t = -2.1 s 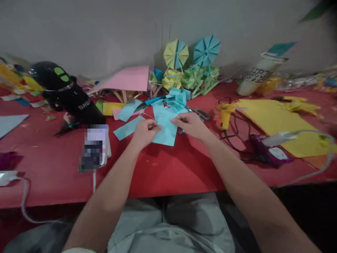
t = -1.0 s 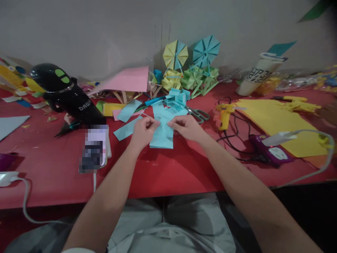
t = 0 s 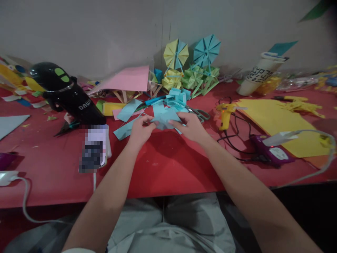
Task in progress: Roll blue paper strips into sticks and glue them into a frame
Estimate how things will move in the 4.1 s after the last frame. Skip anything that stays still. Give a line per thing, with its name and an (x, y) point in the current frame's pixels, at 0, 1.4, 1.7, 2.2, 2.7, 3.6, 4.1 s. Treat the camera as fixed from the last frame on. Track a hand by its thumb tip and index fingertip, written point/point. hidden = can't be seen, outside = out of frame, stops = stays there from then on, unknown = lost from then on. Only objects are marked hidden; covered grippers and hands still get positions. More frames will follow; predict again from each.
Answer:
left hand: (158, 122)/(157, 123) (160, 121)/(157, 116) (158, 121)/(155, 115) (159, 122)/(153, 117) (155, 121)/(153, 116) (157, 125)/(158, 122) (159, 122)/(154, 117)
right hand: (168, 121)/(177, 126) (166, 123)/(167, 114) (170, 118)/(173, 113) (169, 119)/(178, 119) (164, 126)/(175, 130) (163, 133)/(166, 131) (166, 123)/(174, 125)

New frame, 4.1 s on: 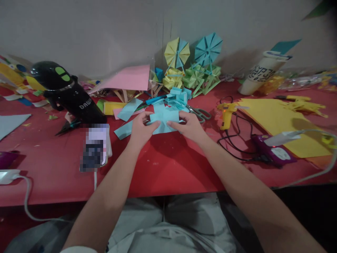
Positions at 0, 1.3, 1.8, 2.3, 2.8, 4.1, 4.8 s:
folded light blue paper piece: (164, 122) (165, 120) (163, 122) (163, 120) (161, 122) (171, 121) (169, 122)
left hand: (160, 122)/(155, 116) (161, 121)/(157, 117) (163, 122)/(157, 119) (158, 118)/(158, 115) (158, 123)/(158, 118) (163, 126)/(168, 120) (167, 124)/(163, 117)
right hand: (167, 122)/(175, 124) (168, 121)/(179, 124) (169, 122)/(162, 120) (169, 127)/(158, 120) (168, 127)/(166, 126) (178, 118)/(172, 115) (177, 120)/(173, 115)

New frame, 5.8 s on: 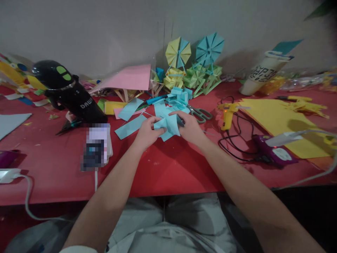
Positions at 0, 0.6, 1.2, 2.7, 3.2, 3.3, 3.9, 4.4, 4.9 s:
folded light blue paper piece: (168, 127) (162, 124) (163, 122) (166, 127) (164, 124) (163, 123) (167, 112) (170, 115) (167, 124)
left hand: (168, 129)/(164, 124) (162, 124)/(158, 123) (163, 125)/(160, 120) (166, 129)/(166, 123) (163, 116)/(160, 119) (162, 115)/(159, 119) (162, 115)/(159, 115) (163, 123)/(165, 114) (169, 126)/(167, 119)
right hand: (173, 124)/(168, 117) (169, 119)/(167, 121) (170, 118)/(172, 112) (166, 123)/(164, 119) (165, 125)/(160, 116) (164, 125)/(160, 114) (164, 117)/(167, 130) (167, 115)/(171, 123) (170, 125)/(179, 128)

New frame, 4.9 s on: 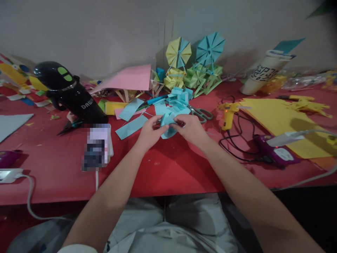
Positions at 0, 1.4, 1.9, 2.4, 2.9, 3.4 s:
folded light blue paper piece: (168, 124) (170, 132) (171, 132) (171, 132) (169, 131) (168, 128)
left hand: (170, 126)/(167, 119) (168, 124)/(168, 124) (171, 127)/(170, 125) (170, 124)/(169, 125) (164, 122)/(163, 122) (161, 121)/(162, 116)
right hand: (171, 125)/(180, 128) (169, 124)/(167, 126) (170, 124)/(168, 126) (169, 125)/(168, 126) (168, 124)/(162, 125) (166, 124)/(161, 126)

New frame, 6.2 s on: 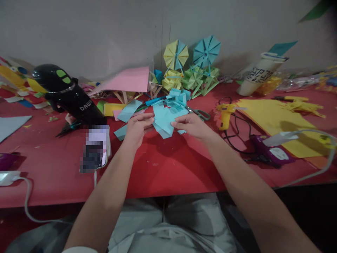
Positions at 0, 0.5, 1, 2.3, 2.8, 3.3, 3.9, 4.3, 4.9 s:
folded light blue paper piece: (164, 124) (164, 127) (163, 128) (163, 131) (164, 131) (168, 131) (168, 130) (167, 131) (167, 129)
left hand: (155, 118)/(153, 115) (157, 118)/(155, 115) (155, 119)/(155, 117) (165, 127)/(160, 120) (164, 128)/(163, 122) (168, 127)/(163, 123) (166, 127)/(160, 121) (164, 127)/(158, 122) (163, 125)/(158, 120)

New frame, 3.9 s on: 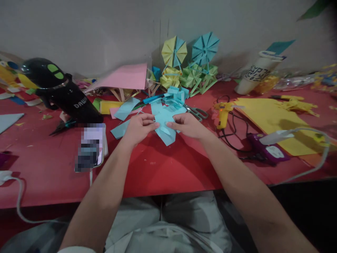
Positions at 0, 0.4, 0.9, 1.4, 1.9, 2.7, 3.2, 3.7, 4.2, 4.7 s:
folded light blue paper piece: (166, 129) (165, 130) (164, 127) (167, 130) (167, 130) (167, 130) (167, 128) (167, 128) (165, 125) (163, 117)
right hand: (164, 124)/(180, 127) (164, 126)/(180, 129) (167, 122)/(176, 127) (164, 128)/(174, 131) unknown

